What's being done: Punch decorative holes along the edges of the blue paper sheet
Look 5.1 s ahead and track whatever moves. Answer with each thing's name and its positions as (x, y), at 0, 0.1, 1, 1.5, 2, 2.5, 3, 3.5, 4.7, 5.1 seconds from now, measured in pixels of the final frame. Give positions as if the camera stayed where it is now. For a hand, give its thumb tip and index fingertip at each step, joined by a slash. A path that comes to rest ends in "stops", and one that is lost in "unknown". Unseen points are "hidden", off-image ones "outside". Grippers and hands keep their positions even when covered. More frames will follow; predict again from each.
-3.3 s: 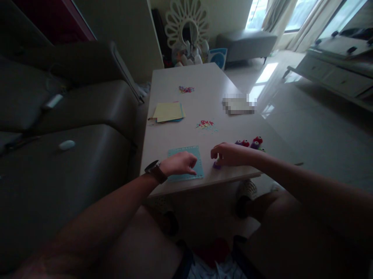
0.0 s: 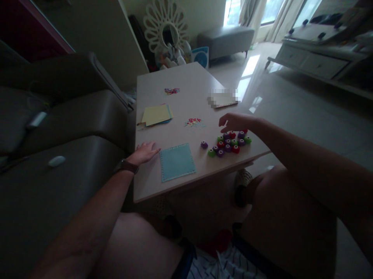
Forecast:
blue paper sheet: (177, 162) (177, 162) (177, 162) (177, 162) (177, 162) (177, 162) (177, 163) (181, 148) (202, 113) (205, 105)
purple craft punch: (204, 145) (204, 145) (210, 135) stops
left hand: (160, 148)/(155, 143) (162, 148)/(158, 141) (172, 154)/(169, 142) (172, 153)/(170, 142) (172, 153)/(169, 142) (172, 153)/(170, 142) (172, 156)/(170, 145) (172, 143)/(169, 143) (179, 149)/(180, 147) (177, 150)/(179, 147)
right hand: (221, 132)/(218, 128) (218, 142)/(210, 132) (209, 138)/(208, 133) (231, 127)/(234, 124) unknown

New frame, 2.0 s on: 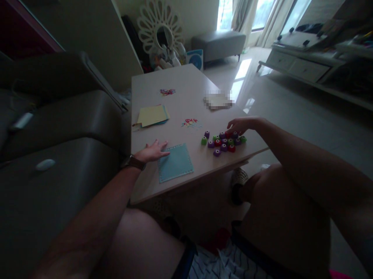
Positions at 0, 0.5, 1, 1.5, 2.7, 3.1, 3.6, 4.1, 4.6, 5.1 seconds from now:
blue paper sheet: (175, 163) (175, 163) (175, 164) (179, 148) (199, 113) (202, 106) (197, 104) (190, 140) (186, 127) (188, 117)
left hand: (169, 153)/(167, 142) (169, 153)/(167, 142) (169, 157)/(167, 145) (169, 144)/(166, 143) (176, 149)/(178, 147) stops

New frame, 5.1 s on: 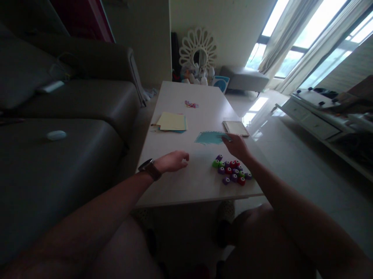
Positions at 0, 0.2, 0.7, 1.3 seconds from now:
blue paper sheet: (211, 138) (217, 129) (225, 131) (207, 137)
left hand: (187, 164)/(188, 162) (187, 164)/(188, 162) (185, 165)/(186, 163) (188, 149)/(186, 145)
right hand: (223, 137)/(221, 140) (229, 133)/(226, 133) (231, 135)/(229, 133) (218, 138)/(216, 137)

